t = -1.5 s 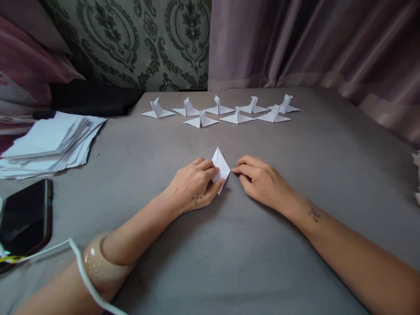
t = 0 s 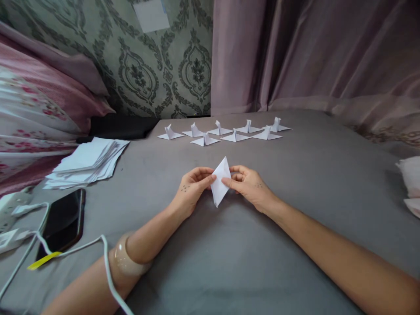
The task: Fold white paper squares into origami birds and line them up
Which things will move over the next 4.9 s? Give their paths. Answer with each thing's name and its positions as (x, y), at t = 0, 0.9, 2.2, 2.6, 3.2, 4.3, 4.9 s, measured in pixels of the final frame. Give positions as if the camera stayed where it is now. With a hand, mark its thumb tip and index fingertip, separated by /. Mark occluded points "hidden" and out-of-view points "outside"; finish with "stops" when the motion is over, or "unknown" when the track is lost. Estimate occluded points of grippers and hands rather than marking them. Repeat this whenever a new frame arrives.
left hand: (217, 176)/(214, 173) (210, 187)/(212, 186) (211, 181)/(209, 185) (210, 182)/(209, 186) (210, 183)/(207, 184) (208, 185)/(221, 182) (212, 175)/(209, 177)
right hand: (222, 179)/(225, 172) (229, 190)/(222, 188) (226, 183)/(227, 186) (225, 181)/(226, 186) (224, 181)/(229, 186) (233, 189)/(220, 189) (225, 179)/(226, 179)

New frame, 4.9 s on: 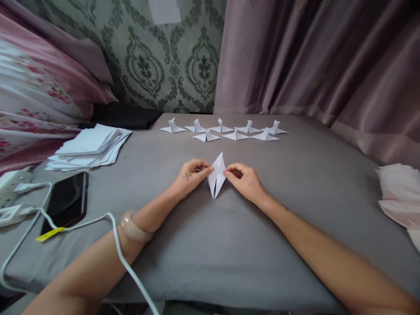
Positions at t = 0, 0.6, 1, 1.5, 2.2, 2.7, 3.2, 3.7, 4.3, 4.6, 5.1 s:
white paper origami bird: (217, 175) (219, 161) (220, 162) (226, 175) (229, 180) (221, 176) (221, 176) (218, 173) (217, 177) (221, 173) (219, 177)
left hand: (213, 168)/(210, 170) (212, 166)/(211, 166) (212, 170)/(215, 164) (218, 176)/(214, 168) (219, 184)/(222, 172) (217, 178)/(214, 170) (219, 177)/(219, 174) (219, 172)/(217, 170) (219, 174)/(214, 175) (210, 158)/(219, 172) (219, 172)/(219, 169)
right hand: (225, 172)/(226, 173) (225, 166)/(231, 163) (228, 165)/(232, 161) (225, 174)/(231, 166) (224, 180)/(223, 169) (228, 173)/(226, 168) (223, 173)/(220, 175) (220, 171)/(215, 168) (218, 174)/(217, 174) (224, 168)/(226, 172) (220, 172)/(219, 176)

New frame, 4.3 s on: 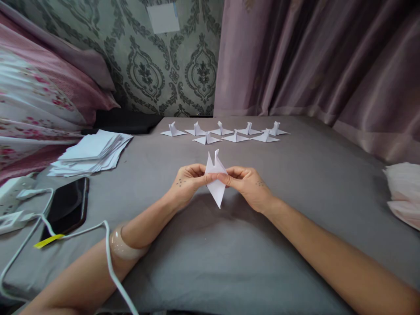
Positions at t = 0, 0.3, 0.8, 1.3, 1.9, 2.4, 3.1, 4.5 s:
white paper origami bird: (217, 179) (221, 176) (218, 179) (216, 181) (218, 187) (219, 188) (213, 181) (210, 180)
left hand: (218, 176)/(214, 177) (208, 160)/(218, 175) (218, 174)/(218, 172) (219, 175)/(218, 172) (222, 178)/(223, 180) (224, 179)/(224, 181) (217, 173)/(214, 175) (204, 177)/(203, 181)
right hand: (217, 177)/(217, 176) (223, 170)/(226, 174) (219, 175)/(218, 179) (221, 167)/(223, 166) (221, 168)/(226, 170) (221, 165)/(228, 155) (228, 172)/(224, 171) (218, 177)/(219, 181)

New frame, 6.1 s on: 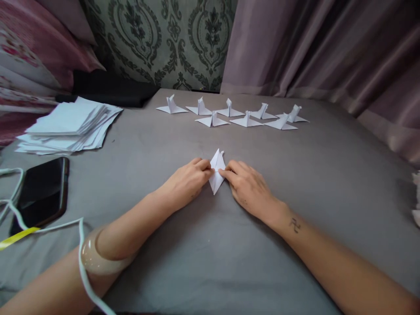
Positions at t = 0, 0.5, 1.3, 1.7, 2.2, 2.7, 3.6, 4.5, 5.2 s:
white paper origami bird: (217, 171) (216, 171) (224, 160) (234, 157) (226, 171) stops
left hand: (205, 177)/(212, 178) (196, 171)/(207, 177) (220, 160)/(209, 153) (232, 172)/(222, 158) (215, 171)/(219, 174) (217, 174)/(212, 180) (218, 173)/(212, 178) (220, 179)/(225, 183) (214, 183)/(224, 182)
right hand: (228, 177)/(220, 176) (233, 178)/(222, 179) (237, 159)/(234, 155) (230, 163)/(227, 164) (236, 173)/(228, 172) (233, 175)/(230, 180) (231, 173)/(233, 178) (234, 176)/(226, 179) (243, 178)/(228, 176)

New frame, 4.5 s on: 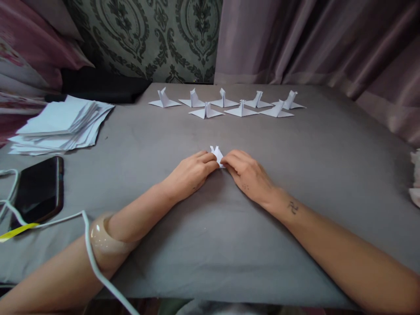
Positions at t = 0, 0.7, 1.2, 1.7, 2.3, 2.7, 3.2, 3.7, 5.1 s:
white paper origami bird: (218, 157) (219, 160) (217, 161) (217, 168) (213, 164) stops
left hand: (214, 168)/(220, 173) (209, 172)/(219, 171) (210, 169)/(210, 165) (204, 167)/(205, 160) (210, 161)/(213, 162) (211, 160)/(198, 165) (214, 160)/(213, 151) (215, 156)/(213, 152) (214, 155)/(213, 156)
right hand: (228, 165)/(221, 168) (238, 166)/(223, 165) (239, 169)/(224, 168) (235, 174)/(221, 177) (233, 174)/(216, 169) (233, 171)/(217, 169) (238, 154)/(228, 151) (224, 151)/(218, 150) (212, 148)/(216, 154)

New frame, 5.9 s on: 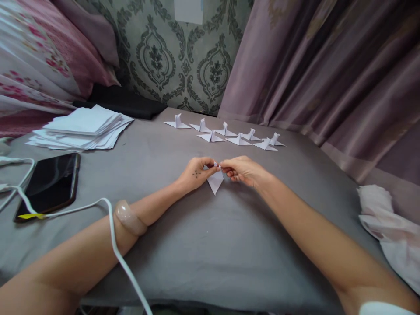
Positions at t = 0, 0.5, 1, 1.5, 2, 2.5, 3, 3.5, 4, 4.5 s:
white paper origami bird: (216, 178) (215, 177) (216, 177) (217, 177) (216, 178) (212, 168) (213, 167) (213, 174) stops
left hand: (220, 168)/(218, 170) (222, 168)/(220, 168) (223, 170)/(220, 170) (225, 168)/(222, 170) (221, 174)/(218, 167) (211, 171)/(206, 160) (197, 169)/(205, 169) (211, 173)/(212, 163) (213, 171)/(213, 171) (213, 172)/(214, 172)
right hand: (218, 167)/(223, 169) (218, 166)/(222, 171) (221, 168)/(225, 171) (223, 171)/(222, 169) (225, 169)/(221, 170) (217, 182)/(215, 178) (211, 175)/(215, 175) (218, 172)/(217, 176) (219, 169)/(216, 169) (216, 162)/(217, 175)

